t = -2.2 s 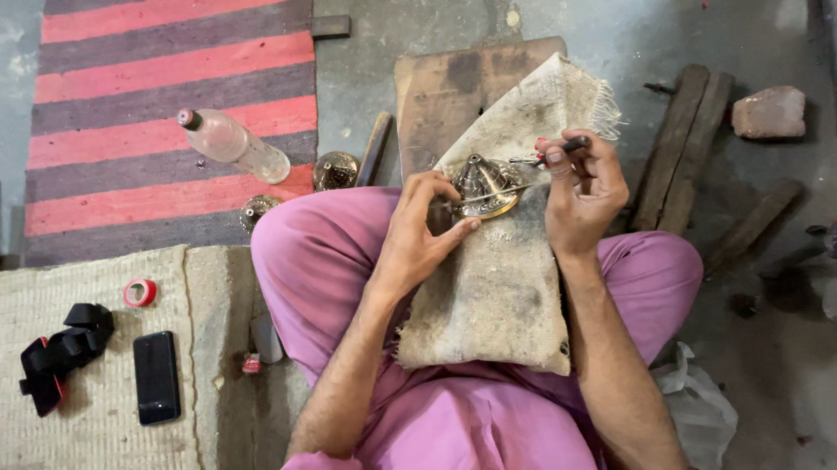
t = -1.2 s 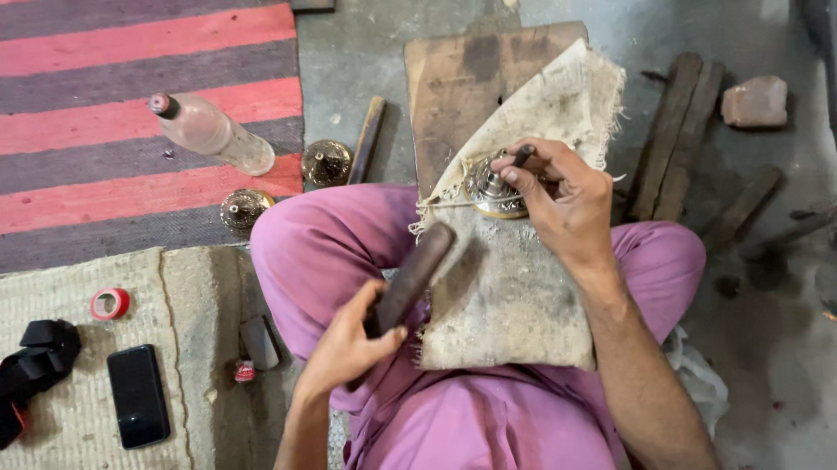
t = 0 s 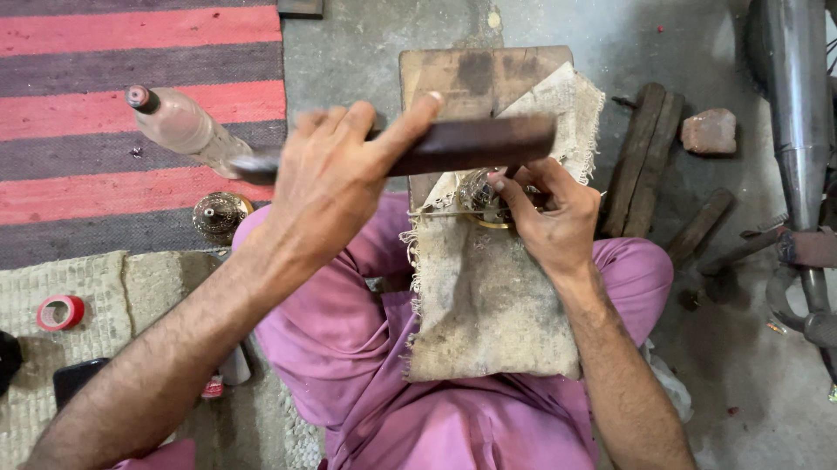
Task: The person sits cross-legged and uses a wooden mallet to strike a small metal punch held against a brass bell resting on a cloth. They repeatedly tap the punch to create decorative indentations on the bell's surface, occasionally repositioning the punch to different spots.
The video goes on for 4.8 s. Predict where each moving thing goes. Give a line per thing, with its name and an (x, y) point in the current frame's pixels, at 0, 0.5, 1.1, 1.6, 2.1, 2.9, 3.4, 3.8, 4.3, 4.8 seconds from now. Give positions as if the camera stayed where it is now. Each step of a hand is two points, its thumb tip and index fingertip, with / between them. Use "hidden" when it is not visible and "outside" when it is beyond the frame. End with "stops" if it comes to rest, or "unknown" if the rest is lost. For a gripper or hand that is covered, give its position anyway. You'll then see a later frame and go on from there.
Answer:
dark wooden mallet: (392, 151) (411, 138) (417, 130) (402, 129) (391, 136) (433, 124) (400, 139) (404, 135) (443, 119) (454, 112)
small metal punch: (506, 180) (509, 174) (510, 176) (513, 173) (513, 179) (517, 176) (514, 184) (516, 182) (519, 179) (523, 176)
left hand: (377, 154)/(432, 100) (370, 144)/(426, 95) (378, 136)/(429, 81) (391, 134)/(450, 71) (381, 133)/(437, 76) (397, 150)/(436, 89) (377, 136)/(440, 94) (397, 135)/(445, 82) (401, 128)/(446, 81) (393, 133)/(446, 82)

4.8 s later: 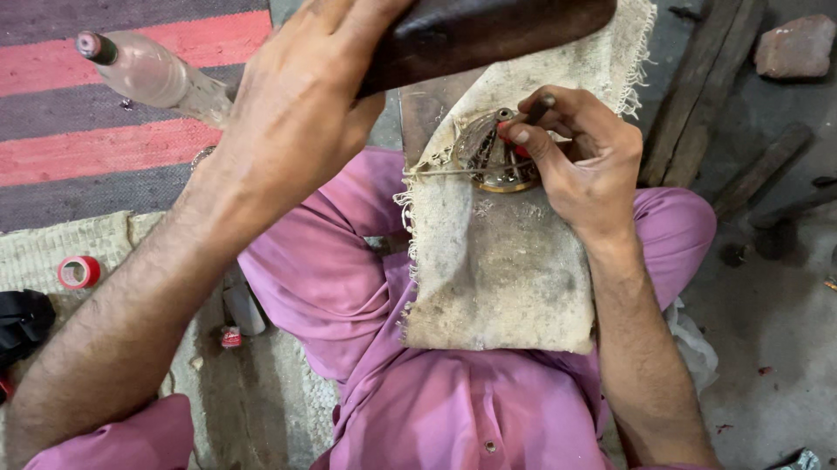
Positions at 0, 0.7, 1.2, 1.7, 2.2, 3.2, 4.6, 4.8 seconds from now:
dark wooden mallet: (412, 47) (388, 90) (424, 64) (375, 67) (424, 56) (414, 58) (435, 35) (444, 39)
left hand: (353, 76)/(410, 0) (370, 122)/(384, 31) (371, 93)/(425, 8) (366, 77)/(436, 0) (370, 77)/outside (370, 99)/outside (392, 80)/outside (391, 77)/outside

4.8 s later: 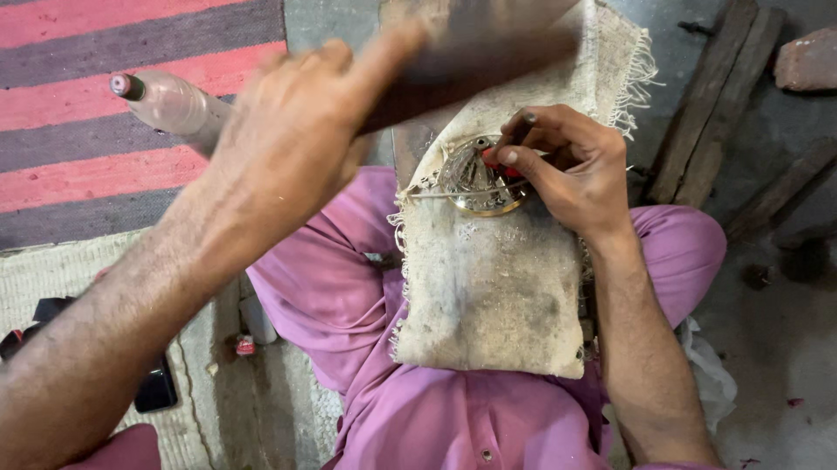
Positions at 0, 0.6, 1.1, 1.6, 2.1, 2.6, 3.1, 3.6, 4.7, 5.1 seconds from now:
dark wooden mallet: (399, 89) (378, 105) (368, 78) (395, 58) (407, 58) (331, 119) (366, 309) (368, 322) (368, 322) (367, 302)
small metal punch: (514, 144) (511, 146) (510, 144) (510, 139) (515, 134) (550, 113) (583, 108) (604, 97) (612, 94) (534, 142)
engraved conical brass bell: (483, 178) (483, 178) (483, 178) (483, 178) (483, 178) (483, 178) (483, 178) (495, 171) (501, 166) (492, 172)
left hand: (366, 116)/(408, 26) (355, 104)/(409, 29) (351, 85)/(417, 27) (342, 73)/(411, 24) (356, 88)/(423, 3) (317, 141)/(354, 81) (409, 255)/(397, 205) (490, 186)/(473, 113) (503, 218)/(498, 194) (405, 264)/(390, 225)
right hand: (507, 151)/(510, 128) (505, 154)/(508, 130) (504, 155)/(505, 131) (504, 153)/(503, 129) (508, 143)/(510, 121) (544, 108)/(542, 89) (584, 101)/(592, 83) (604, 91)/(611, 76) (615, 85)/(625, 65) (528, 143)/(530, 119)

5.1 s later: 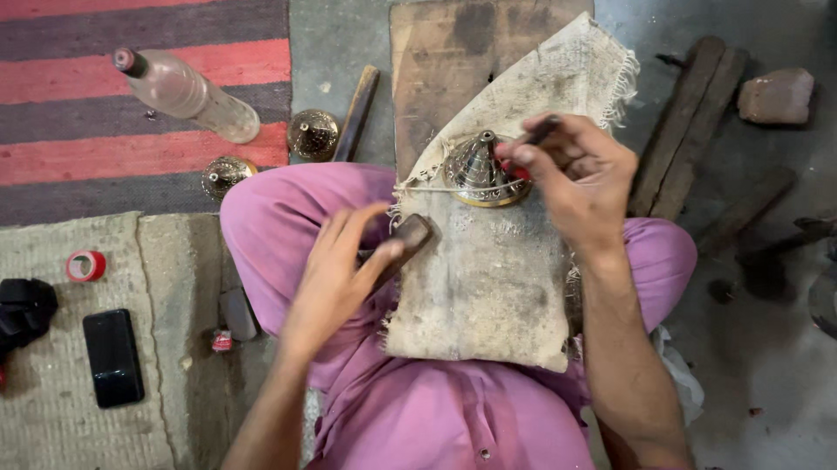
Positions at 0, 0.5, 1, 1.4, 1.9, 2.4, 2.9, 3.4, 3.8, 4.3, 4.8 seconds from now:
dark wooden mallet: (366, 281) (327, 248) (303, 122) (302, 117) (292, 111) (305, 83) (325, 77) (289, 69) (331, 109) (351, 57) (330, 80)
small metal punch: (530, 141) (495, 146) (495, 147) (495, 148) (498, 148) (497, 146) (503, 140) (499, 139) (505, 142) (504, 147) (498, 151)
left hand: (400, 254)/(386, 215) (362, 264)/(341, 234) (349, 142)/(369, 64) (334, 120)/(384, 50) (338, 117)/(383, 47) (333, 92)/(390, 30) (340, 98)/(386, 28) (339, 79)/(397, 4) (345, 151)/(364, 77) (364, 125)/(387, 27) (353, 105)/(398, 34)
right hand: (524, 142)/(527, 119) (485, 152)/(493, 125) (486, 150)/(494, 127) (486, 152)/(496, 137) (490, 152)/(500, 138) (488, 150)/(495, 124) (493, 146)/(500, 120) (493, 147)/(500, 120) (500, 149)/(500, 122) (492, 154)/(501, 129) (493, 155)/(500, 133)

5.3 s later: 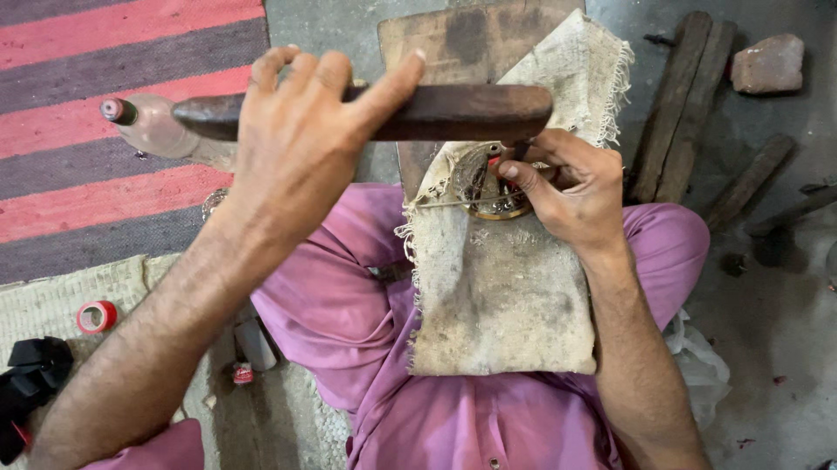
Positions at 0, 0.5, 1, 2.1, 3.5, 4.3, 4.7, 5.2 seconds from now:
dark wooden mallet: (364, 114) (397, 100) (398, 99) (381, 119) (412, 85) (374, 89) (389, 81) (336, 216)
small metal punch: (515, 159) (515, 155) (520, 149) (518, 144) (517, 144) (522, 139) (515, 143) (677, 211)
left hand: (360, 117)/(417, 62) (364, 110)/(417, 51) (371, 126)/(415, 40) (372, 148)/(385, 71) (385, 100)/(437, 36) (368, 94)/(424, 29) (368, 91)/(439, 18) (358, 234)/(340, 167)
right hand: (505, 166)/(511, 136) (505, 167)/(508, 136) (511, 163)/(515, 134) (512, 160)/(508, 136) (511, 160)/(508, 131) (515, 151)/(511, 132) (511, 156)/(506, 137) (674, 179)/(677, 165)

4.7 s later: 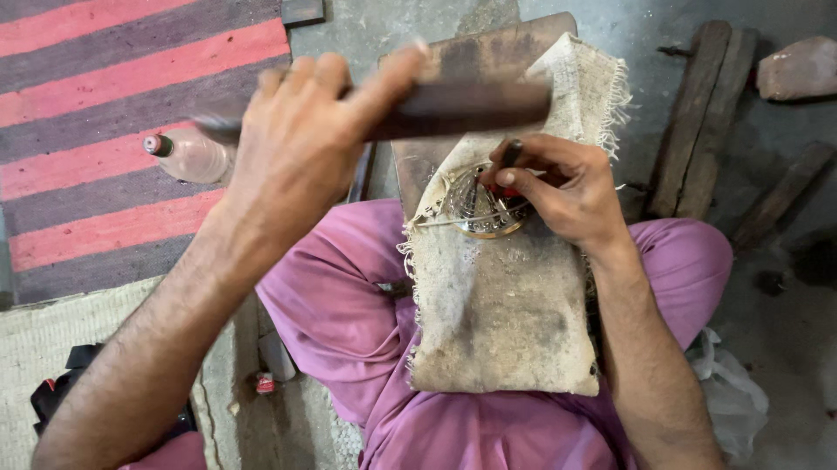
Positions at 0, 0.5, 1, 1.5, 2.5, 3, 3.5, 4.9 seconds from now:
dark wooden mallet: (373, 115) (337, 237) (392, 327) (401, 329) (367, 258) (351, 182) (340, 195) (348, 170)
small metal punch: (506, 164) (653, 233) (625, 227) (601, 221) (472, 158) (464, 160) stops
left hand: (357, 124)/(413, 57) (359, 254)/(340, 191) (411, 341)/(394, 285) (416, 333)/(392, 290) (391, 270)/(353, 222) (344, 205)/(331, 147) (355, 210)/(321, 159) (345, 182)/(340, 127)
right hand: (502, 177)/(497, 159) (649, 200)/(650, 186) outside (600, 237)/(584, 225) (469, 169)/(467, 146) (468, 170)/(458, 146) (462, 171)/(459, 144) (460, 169)/(454, 142)

